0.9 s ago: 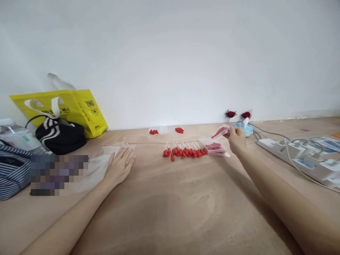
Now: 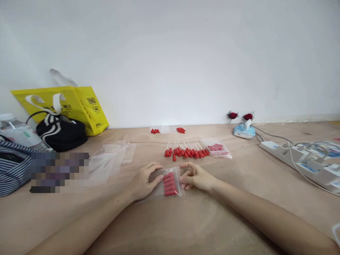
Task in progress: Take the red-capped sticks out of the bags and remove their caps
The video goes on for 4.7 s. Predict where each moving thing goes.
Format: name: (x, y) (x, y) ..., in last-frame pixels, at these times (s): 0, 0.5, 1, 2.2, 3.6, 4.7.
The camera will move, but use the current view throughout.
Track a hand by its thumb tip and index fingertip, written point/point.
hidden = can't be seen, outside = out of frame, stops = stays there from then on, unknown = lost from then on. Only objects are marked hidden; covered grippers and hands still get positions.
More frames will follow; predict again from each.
clear zip bag: (164, 185) (163, 189) (164, 190) (163, 193) (166, 194) (169, 191)
left hand: (161, 176)/(164, 171) (176, 173)/(185, 175) (180, 176)/(180, 182) (179, 176)/(178, 182) (180, 175)/(179, 181) (178, 173)/(175, 179)
right hand: (178, 180)/(180, 168) (181, 188)/(184, 167) (179, 189)/(183, 168) (184, 187)/(184, 181) (184, 184)/(187, 186) (187, 180)/(189, 182)

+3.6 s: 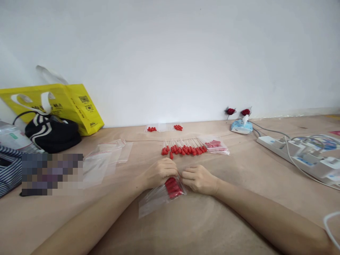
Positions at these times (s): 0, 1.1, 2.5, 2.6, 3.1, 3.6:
clear zip bag: (162, 194) (164, 191) (169, 181) (169, 181) (171, 180) (174, 179)
bunch of red-capped sticks: hidden hidden hidden hidden (178, 181) (186, 174)
left hand: (176, 173)/(176, 180) (174, 171)/(172, 178) (166, 189)/(172, 171) (166, 188)/(171, 171) (165, 188)/(174, 173) (164, 187)/(173, 174)
right hand: (181, 182)/(184, 184) (184, 178)/(186, 180) (179, 190)/(179, 181) (178, 191)/(179, 182) (180, 186)/(179, 181) (189, 179)/(190, 175)

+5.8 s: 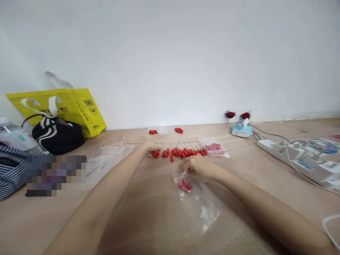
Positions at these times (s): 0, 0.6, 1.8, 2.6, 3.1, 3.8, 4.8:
clear zip bag: (195, 200) (180, 180) (179, 180) (181, 178) (178, 178) stops
bunch of red-capped sticks: (186, 187) (182, 180) (178, 181) (171, 178) (170, 180) (160, 179) (149, 179)
left hand: (163, 148)/(161, 148) (165, 151)/(158, 155) (171, 184)/(175, 180) (170, 183)/(176, 180) (166, 182)/(171, 178) (160, 180)/(168, 175) (150, 183)/(157, 179)
right hand: (192, 173)/(187, 178) (184, 193)/(178, 177) (188, 189)/(181, 173) (182, 184)/(182, 169) stops

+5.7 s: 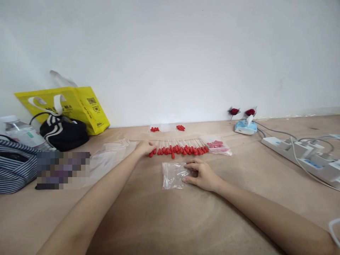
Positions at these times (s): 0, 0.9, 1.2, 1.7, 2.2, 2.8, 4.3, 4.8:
clear zip bag: (177, 176) (150, 158) (110, 158) (107, 160) stops
clear zip bag: (218, 145) (218, 145) (216, 145) (213, 144) (205, 152) (177, 188) (179, 194) (178, 192)
left hand: (158, 146)/(154, 150) (141, 158)/(139, 151) (102, 162)/(99, 160) (148, 165)/(149, 161) (186, 162)/(186, 166) (177, 174)/(175, 169) (169, 179)/(166, 178) (169, 178)/(168, 177)
right hand: (184, 180)/(183, 169) (187, 173)/(183, 166) (215, 143)/(216, 144) (216, 143)/(222, 149) (210, 151)/(213, 157) (179, 177)/(181, 172) (168, 176)/(168, 178) (168, 173)/(166, 175)

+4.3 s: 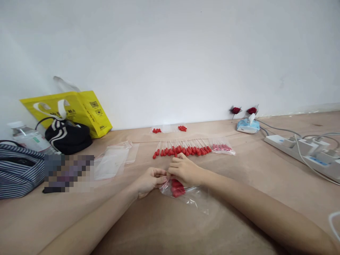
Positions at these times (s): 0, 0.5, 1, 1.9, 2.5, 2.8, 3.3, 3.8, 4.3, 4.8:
clear zip bag: (184, 194) (183, 192) (184, 192) (182, 191) (182, 182) (184, 181) (185, 180) (186, 178) (186, 177) (183, 176)
bunch of red-capped sticks: hidden hidden hidden hidden (176, 175) (177, 176) (178, 176) (178, 177) (176, 173) (162, 171)
bunch of red-capped sticks: hidden hidden hidden hidden (180, 186) (181, 187) (183, 186) (182, 184) (183, 181) (183, 177)
left hand: (173, 180)/(171, 179) (173, 179)/(172, 178) (173, 180)/(171, 178) (168, 180)/(169, 177) (168, 180)/(167, 176) (170, 180)/(175, 175) (175, 185)/(181, 172) (175, 183)/(179, 179) (172, 173)/(179, 172) (160, 175)/(165, 169)
right hand: (172, 177)/(172, 179) (172, 174)/(170, 176) (168, 177)/(168, 178) (170, 176)/(170, 179) (191, 197)/(186, 170) (193, 196)/(187, 168) (194, 192)/(187, 166) (194, 190)/(188, 169) (194, 185)/(188, 169) (196, 184)/(190, 169)

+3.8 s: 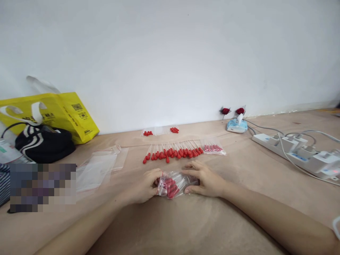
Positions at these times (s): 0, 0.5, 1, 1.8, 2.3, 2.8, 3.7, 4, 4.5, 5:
bunch of red-capped sticks: (169, 183) (168, 178) (153, 177) (151, 178) (125, 198) (148, 151) (146, 155) (144, 157) stops
bunch of red-capped sticks: (174, 191) (175, 187) (174, 183) stops
left hand: (167, 189)/(171, 184) (163, 179)/(171, 177) (150, 182)/(156, 175) (156, 182)/(154, 181) (135, 196)/(129, 199) (158, 149)/(150, 152) (156, 151)/(145, 151) (151, 150)/(142, 154) (150, 153)/(140, 157) (151, 176)/(149, 179)
right hand: (186, 195)/(180, 173) (186, 190)/(180, 174) stops

